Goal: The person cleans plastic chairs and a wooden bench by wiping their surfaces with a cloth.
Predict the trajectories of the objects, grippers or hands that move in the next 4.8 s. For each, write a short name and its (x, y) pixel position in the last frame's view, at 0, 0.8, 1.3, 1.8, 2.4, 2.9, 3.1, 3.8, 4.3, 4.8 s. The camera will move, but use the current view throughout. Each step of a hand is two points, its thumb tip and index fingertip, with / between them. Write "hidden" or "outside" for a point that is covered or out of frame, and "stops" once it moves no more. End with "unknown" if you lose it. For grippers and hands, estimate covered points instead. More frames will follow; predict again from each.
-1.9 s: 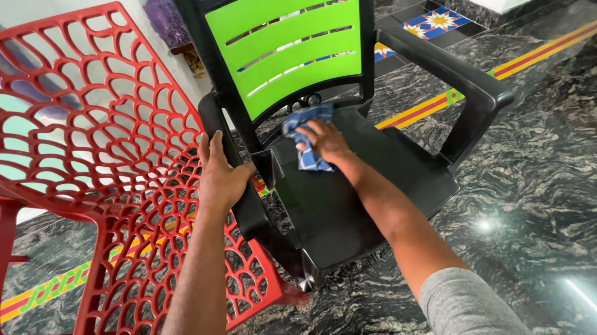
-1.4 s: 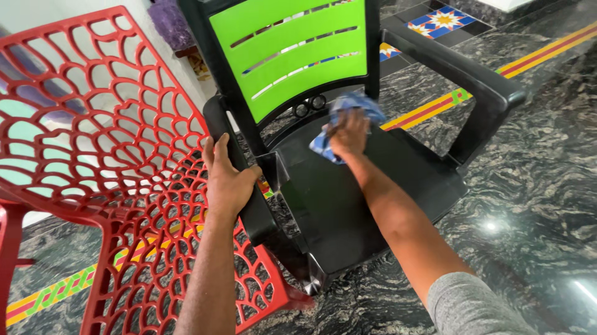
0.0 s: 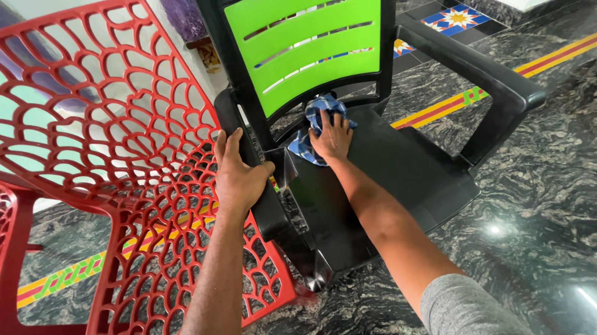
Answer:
blue checkered cloth: (318, 127) (323, 138) (341, 121) (345, 116) (296, 168) (293, 139) (284, 147) (328, 188) (303, 149) (347, 129)
left hand: (271, 166)/(238, 128) (271, 169)/(268, 156) (268, 170)/(267, 157) (268, 170)/(267, 156) (266, 168)/(261, 150) (269, 169)/(265, 157) (268, 167)/(266, 153) (268, 170)/(264, 149) (265, 167)/(238, 140) (268, 160)/(248, 134)
right hand: (310, 131)/(322, 110) (327, 122)/(336, 116) (339, 122)/(343, 103) (347, 110)/(356, 94) (297, 170)/(298, 156) (282, 143)/(286, 123) (277, 150)/(278, 130) (342, 206)/(331, 191) (296, 162)/(293, 151) (333, 141)/(343, 125)

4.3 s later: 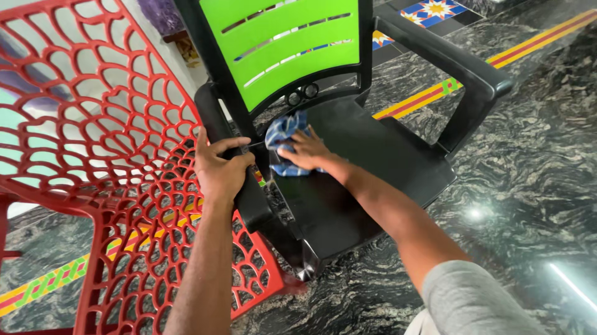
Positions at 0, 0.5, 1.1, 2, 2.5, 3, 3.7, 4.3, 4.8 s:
blue checkered cloth: (288, 141) (330, 121) (372, 172) (311, 162) (372, 157) (309, 204) (301, 82) outside outside
left hand: (250, 157)/(223, 131) (253, 150)/(233, 125) (265, 158)/(247, 136) (292, 178)/(262, 147) (277, 175)/(271, 172) (275, 180)/(275, 169) (293, 202)/(294, 203) (294, 212)/(294, 211) (295, 214)/(295, 212)
right hand: (281, 154)/(278, 143) (318, 134)/(327, 117) (364, 186)/(360, 178) (302, 171)/(303, 158) (365, 173)/(361, 167) (311, 216)/(310, 208) (310, 54)/(305, 54) (207, 4)/outside outside

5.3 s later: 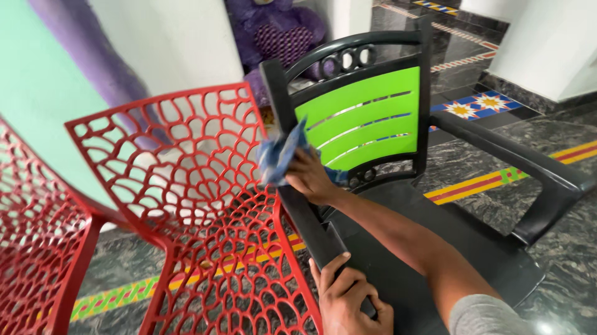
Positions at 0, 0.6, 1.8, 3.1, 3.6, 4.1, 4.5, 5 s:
blue checkered cloth: (286, 156) (284, 114) (404, 325) outside (269, 306) (221, 251) (153, 187) (201, 147)
left hand: (371, 300)/(370, 298) (371, 290)/(369, 289) (352, 236)/(352, 235) outside (280, 305)/(266, 280) (232, 257)/(216, 247) (176, 201)/(154, 189) (219, 161)/(208, 141)
right hand: (294, 168)/(283, 158) (276, 137)/(277, 119) (407, 329)/(397, 309) outside (285, 317)/(299, 287) (282, 328)/(294, 300) (282, 334)/(294, 303) outside/(292, 300)

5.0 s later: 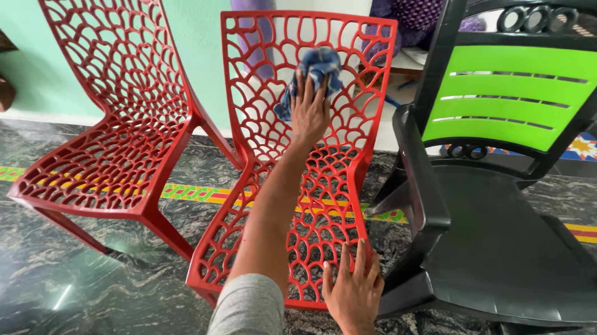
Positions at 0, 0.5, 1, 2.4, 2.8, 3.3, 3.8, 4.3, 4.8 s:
blue checkered cloth: (314, 77) (258, 38) (306, 64) (272, 157) (254, 209) (427, 282) (420, 148) (448, 89) (464, 117)
left hand: (324, 97)/(323, 74) (287, 55)/(263, 32) (316, 83)/(304, 62) (267, 175)/(266, 162) (269, 237)/(256, 221) (377, 297)/(387, 275) (465, 201)/(440, 168) (438, 219)/(400, 169) (437, 219)/(390, 179)
right hand: (328, 268)/(347, 244) (326, 269)/(345, 244) (325, 271)/(343, 247) (325, 269)/(343, 247) (326, 264)/(344, 244) (413, 297)/(422, 273) (405, 155)/(399, 145) (429, 113)/(416, 92) (468, 117)/(472, 89)

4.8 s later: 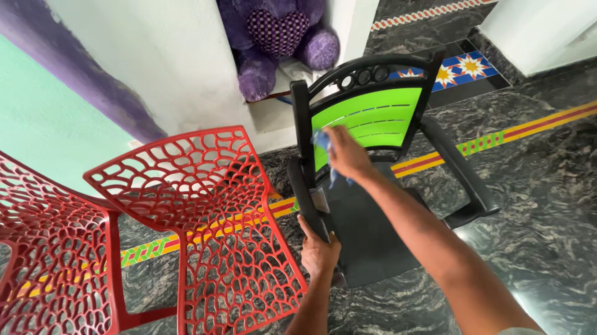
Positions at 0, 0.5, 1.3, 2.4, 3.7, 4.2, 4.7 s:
blue checkered cloth: (328, 151) (372, 68) (402, 81) (358, 144) (340, 203) (348, 194) (381, 143)
left hand: (332, 236)/(295, 217) (331, 242)/(298, 228) (324, 239)/(300, 235) (322, 242)/(296, 236) (321, 242)/(297, 239) stops
right hand: (331, 149)/(327, 129) (351, 77)/(350, 60) (400, 104)/(393, 81) (361, 124)/(365, 127) (361, 207)/(353, 206) (359, 207)/(358, 204) (368, 98)/(372, 92)

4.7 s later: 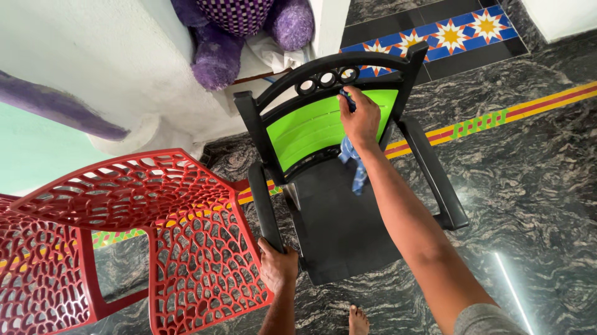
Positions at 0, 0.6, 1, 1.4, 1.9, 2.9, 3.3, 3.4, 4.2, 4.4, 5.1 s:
blue checkered cloth: (351, 149) (341, 129) (342, 127) (337, 125) (333, 132) (332, 137) (332, 134) (333, 138) (345, 149) (339, 154) (324, 133)
right hand: (340, 95)/(345, 87) (339, 93)/(343, 87) (343, 88)/(347, 83) (343, 87)/(348, 85) (341, 84)/(345, 84) (343, 89)/(344, 83) (341, 86)/(343, 83) (344, 88)/(344, 84) (335, 105)/(332, 103) (326, 120)/(326, 117) (323, 84)/(329, 84)

